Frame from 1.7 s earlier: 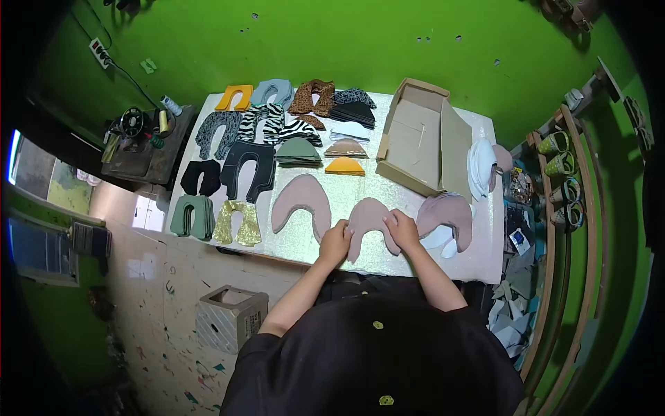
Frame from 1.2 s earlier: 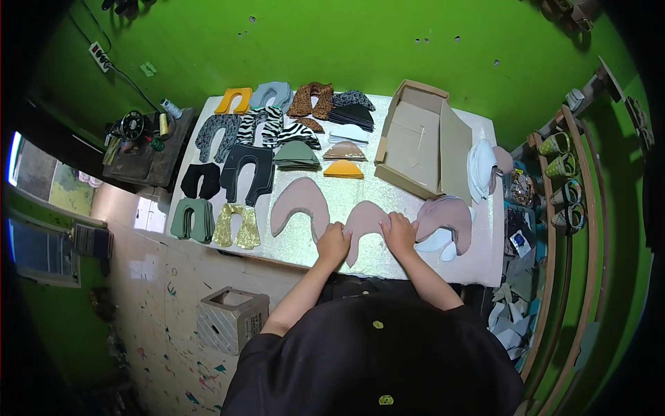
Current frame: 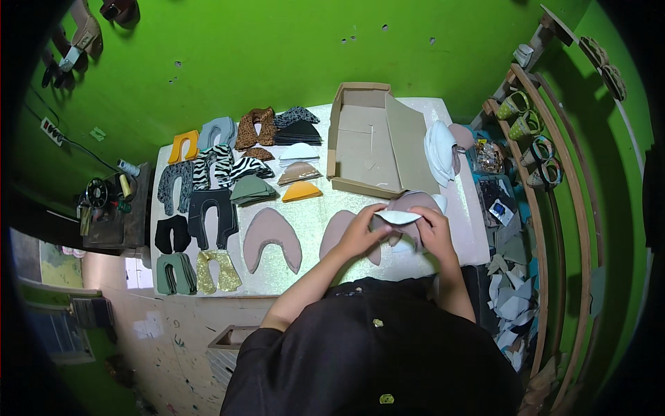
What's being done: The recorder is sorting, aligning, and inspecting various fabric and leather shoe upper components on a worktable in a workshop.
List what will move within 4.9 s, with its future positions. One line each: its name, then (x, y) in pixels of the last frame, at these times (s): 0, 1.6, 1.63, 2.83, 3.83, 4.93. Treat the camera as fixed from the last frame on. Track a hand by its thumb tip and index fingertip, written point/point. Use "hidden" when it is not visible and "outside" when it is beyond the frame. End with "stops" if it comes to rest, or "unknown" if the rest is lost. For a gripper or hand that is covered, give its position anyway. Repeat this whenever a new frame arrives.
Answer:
pink shoe upper with white backing: (399, 219) (411, 205) (411, 206) (411, 220) (354, 229) (349, 224)
left hand: (392, 230)/(385, 207) (392, 231)/(390, 207) (394, 230)/(391, 206) (396, 215)/(400, 207) (337, 233)/(337, 232) (329, 241)/(325, 237)
right hand: (416, 219)/(412, 212) (435, 212)/(439, 200) (432, 212)/(436, 201) (427, 217)/(434, 217) (404, 224)/(399, 219) (370, 236)/(375, 236)

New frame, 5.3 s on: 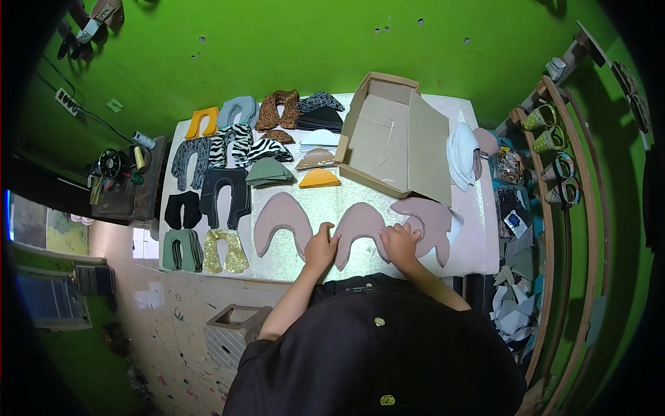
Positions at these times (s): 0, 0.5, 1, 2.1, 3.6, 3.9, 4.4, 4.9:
pair of pink U-shaped shoe uppers: (430, 214) (430, 214) (432, 213) (370, 227) (383, 237) (378, 233) (365, 225) (365, 222)
left hand: (339, 236)/(332, 228) (340, 241)/(332, 229) (353, 248)/(350, 230) (349, 225)/(348, 217) (359, 240)/(359, 219) (357, 245)/(356, 227) (349, 234)/(345, 226) (352, 235)/(341, 224)
right hand: (382, 233)/(388, 236) (380, 234)/(386, 224) (434, 225)/(452, 217) (384, 229)/(387, 224) (383, 224)/(385, 214) (377, 218)/(379, 212) (380, 217)/(383, 211) (380, 220)/(385, 209)

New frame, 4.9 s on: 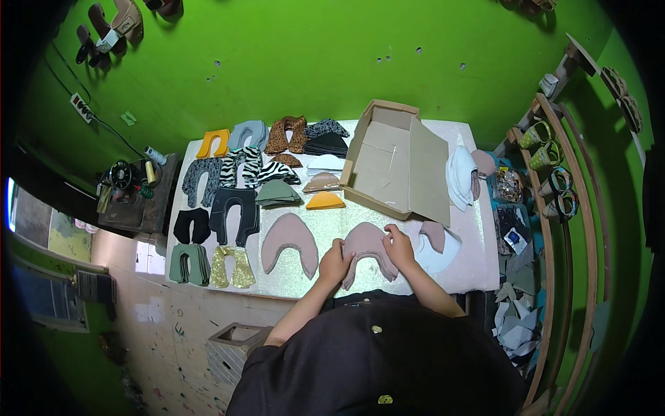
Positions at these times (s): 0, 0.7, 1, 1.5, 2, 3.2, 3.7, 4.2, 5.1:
bunch of pink white-backed shoe uppers: (435, 238) (435, 238) (435, 238) (440, 238) (425, 237) (419, 245) (377, 241) (364, 242) (363, 236)
left hand: (355, 255)/(344, 245) (358, 266)/(344, 239) (366, 252)/(355, 222) (371, 253)/(369, 230) (396, 254)/(393, 230) (413, 248)/(412, 227) (375, 264)/(366, 232) (347, 245)/(353, 243) (350, 236)/(366, 235)
right hand: (382, 241)/(386, 230) (374, 261)/(384, 236) (380, 256)/(384, 239) (417, 240)/(431, 224) (439, 241)/(440, 233) (426, 262)/(417, 247) (374, 266)/(387, 222) (379, 245)/(384, 230) (382, 232)/(382, 230)

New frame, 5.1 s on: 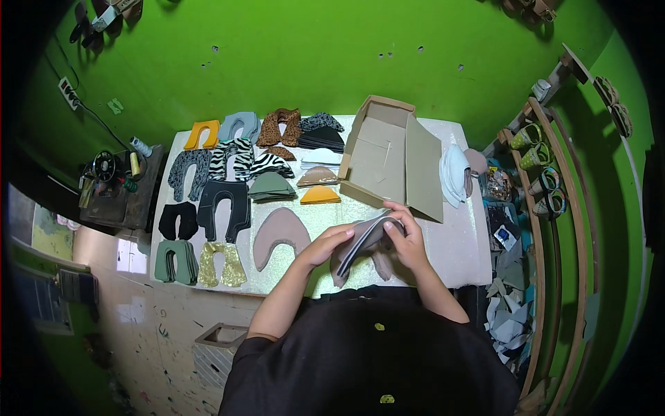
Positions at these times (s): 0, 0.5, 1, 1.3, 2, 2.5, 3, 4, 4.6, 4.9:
bunch of pink white-backed shoe uppers: (368, 230) (360, 231) (356, 237) (356, 237) (356, 234) (356, 231) (356, 235) (363, 235) hidden hidden
single pink U-shaped shoe upper: (415, 236) (415, 236) (415, 236) (415, 236) (415, 236) (415, 236) (415, 236) (419, 229) (363, 231) (361, 235)
left hand: (352, 231)/(366, 230) (343, 229)/(356, 228) (328, 228)/(360, 244) (328, 225)/(360, 251) (340, 264)/(351, 254) (339, 240)/(346, 240) (340, 245)/(340, 239) (348, 244)/(343, 224) (348, 241)/(346, 235) (348, 245)/(342, 234)
right hand: (385, 226)/(383, 224) (375, 224)/(381, 225) (372, 225)/(367, 225) (367, 226)/(362, 225) (366, 220)/(366, 226) (363, 220)/(364, 218) (376, 247)/(377, 232) (418, 241)/(423, 234) (384, 241)/(388, 242) (380, 246)/(385, 245)

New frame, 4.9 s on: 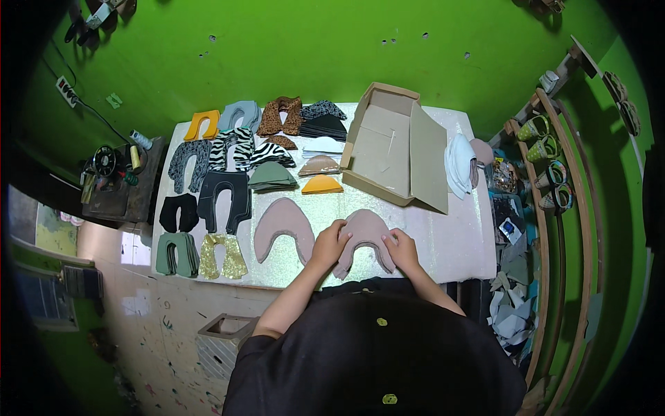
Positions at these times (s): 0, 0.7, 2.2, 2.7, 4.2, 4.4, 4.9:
stack of pink U-shaped shoe uppers: (365, 231) (365, 228) (284, 217) stops
single pink U-shaped shoe upper: (365, 226) (365, 225) (284, 213) stops
left hand: (351, 235)/(345, 224) (358, 247)/(342, 236) (271, 227)/(262, 218) (294, 230)/(281, 210) (401, 206)/(408, 185) (403, 209)/(407, 186) (421, 210)/(422, 192)
right hand: (384, 237)/(389, 236) (378, 242)/(390, 233) (302, 234)/(306, 220) (309, 247)/(299, 231) (448, 180)/(459, 161) (451, 175)/(458, 163) (463, 196)/(462, 185)

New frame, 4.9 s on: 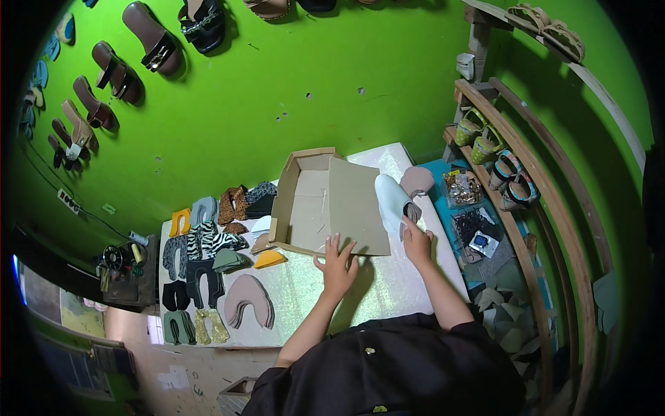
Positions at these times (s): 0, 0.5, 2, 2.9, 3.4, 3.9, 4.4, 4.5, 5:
single pink U-shaped shoe upper: (412, 213) hidden (401, 257) (342, 296) (273, 310) (256, 285) stops
pale blue-white U-shaped shoe upper: hidden (396, 253) (380, 269) (360, 274) stops
bunch of pale blue-white shoe uppers: (392, 200) (380, 221) stops
left hand: (356, 261)/(353, 244) (385, 253)/(376, 229) (371, 276)/(367, 260) (319, 296)/(322, 290) (261, 322)/(246, 304) (242, 303)/(230, 285) (241, 303)/(233, 288) (242, 304)/(234, 288) (270, 303)/(263, 285)
right hand: (407, 231)/(405, 220) (411, 280)/(410, 265) (417, 262)/(411, 265) (356, 303)/(355, 295) (292, 314)/(294, 316) (271, 302)/(278, 304) (274, 302)/(280, 303) (275, 304)/(281, 299) (287, 319)/(288, 303)

